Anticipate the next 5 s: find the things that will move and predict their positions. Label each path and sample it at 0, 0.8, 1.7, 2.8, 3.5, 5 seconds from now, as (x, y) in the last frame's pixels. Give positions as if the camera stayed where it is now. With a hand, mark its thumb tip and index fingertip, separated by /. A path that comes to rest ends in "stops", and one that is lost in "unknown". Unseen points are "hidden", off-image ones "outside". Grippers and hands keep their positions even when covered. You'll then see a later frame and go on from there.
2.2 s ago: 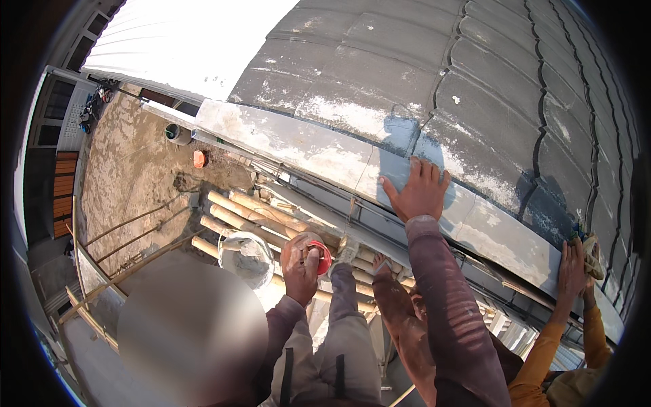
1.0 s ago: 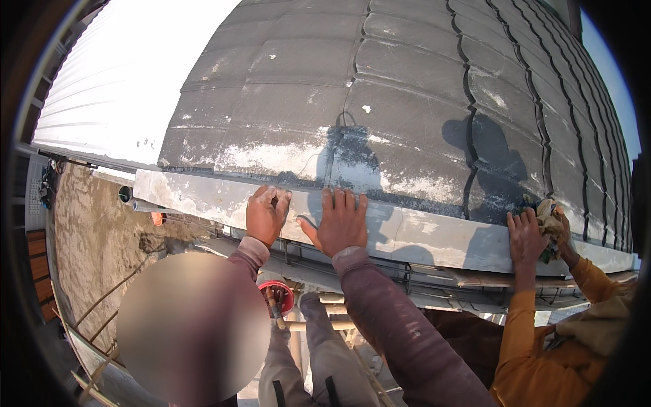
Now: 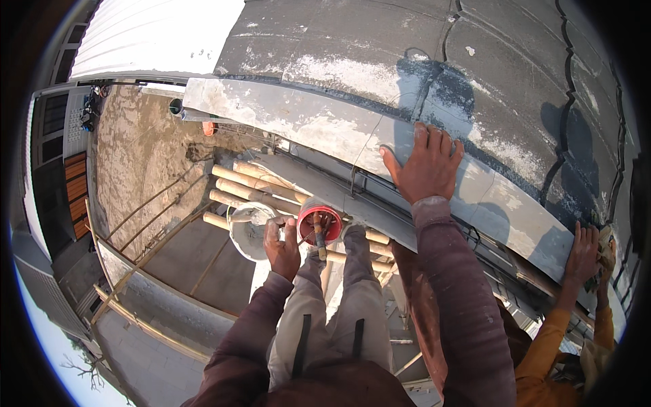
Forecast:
small hatchet with wooden handle: (319, 236) (321, 234) (327, 293) (366, 289) (368, 290) (371, 293)
left hand: (293, 224)/(291, 225) (325, 242)/(329, 247) (327, 341)/(330, 342) (318, 252)/(319, 254) (322, 217)/(321, 218) (325, 198)/(319, 197)
right hand: (388, 151)/(421, 126) (393, 142)/(428, 115) (320, 285)/(324, 282) (359, 305)/(370, 300) (361, 304)/(372, 302) (364, 301)/(370, 299)

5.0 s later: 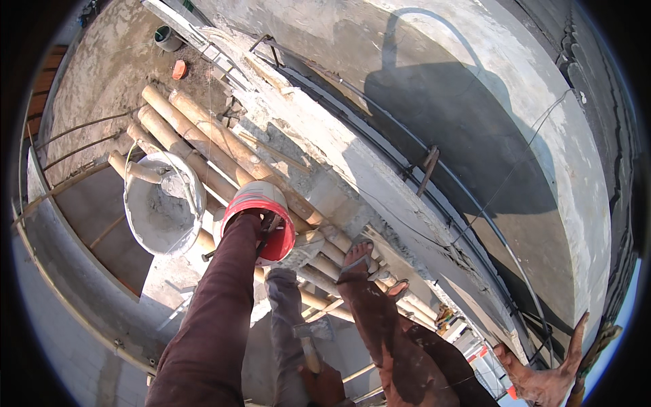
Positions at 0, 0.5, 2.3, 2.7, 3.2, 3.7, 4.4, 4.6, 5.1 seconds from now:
small hatchet with wooden handle: (308, 348) (304, 335) (294, 383) (561, 357) hidden hidden hidden outside (255, 239)
metal nail: hidden hidden (560, 120) (554, 109) (544, 115) (544, 118) (546, 118) (581, 123) (581, 123)
left hand: (277, 189)/(267, 185) (282, 216)/(272, 208) (534, 120)/(521, 108) (526, 123)/(521, 110) (520, 131)/(518, 118) (522, 129)/(522, 118) (523, 134)/(523, 117) (467, 107)/(467, 64) (185, 315)/(189, 312)
right hand: (303, 367)/(309, 361) (292, 359)/(305, 355) (338, 401)/(350, 377) outside/(502, 380) (586, 298)/(613, 228) (589, 303)/(624, 221) unknown

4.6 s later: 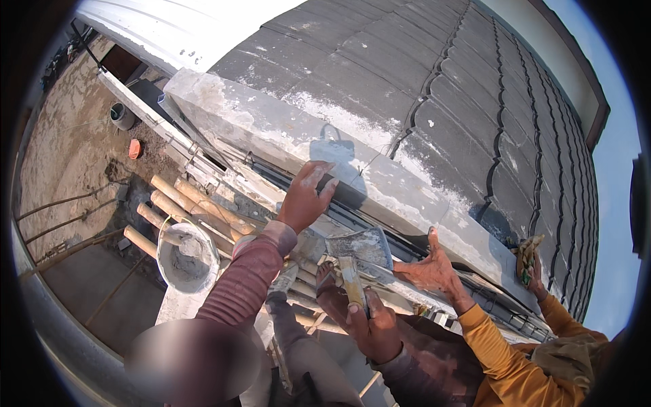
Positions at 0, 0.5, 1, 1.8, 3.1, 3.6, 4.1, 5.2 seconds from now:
small hatchet with wooden handle: (352, 275) (255, 267) stops
thin tie wire: (370, 162) (370, 162) (370, 162) (361, 162) (366, 162) (358, 179) (356, 176) (344, 176)
left hand: (329, 180)/(328, 167) (224, 319)/(225, 319) (247, 301)/(249, 298) (332, 242)/(315, 231) (316, 218)/(309, 201) (313, 216)/(307, 200) (302, 242)/(294, 227) (260, 335)/(253, 330)
right hand: (353, 306)/(356, 293) (257, 278)/(259, 284) (281, 272)/(283, 268) (371, 160)/(370, 156) (385, 153)/(394, 153) (366, 192)/(368, 191) (373, 183)/(372, 182) (361, 179)/(364, 180)

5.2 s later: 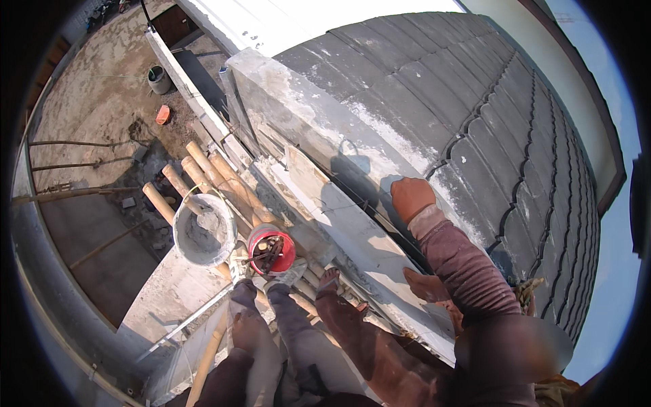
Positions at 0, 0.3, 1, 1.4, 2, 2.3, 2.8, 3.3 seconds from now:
thin tie wire: (382, 189) (401, 187) (398, 191) (391, 193) (357, 203) (370, 196) (360, 186) (367, 188)
left hand: (260, 322)/(253, 316) (258, 318)/(254, 316) (258, 316)/(253, 315) (259, 316)/(254, 314) (306, 244)/(304, 237) (346, 216)/(347, 203) (341, 207)/(349, 199) (336, 207)/(341, 199)
right hand: (399, 195)/(400, 196) (417, 182)/(421, 182) (413, 202)/(415, 198) (379, 205)/(382, 197) (336, 226)/(334, 224) (332, 217)/(331, 214) (321, 208)/(320, 209) (306, 260)/(305, 265)

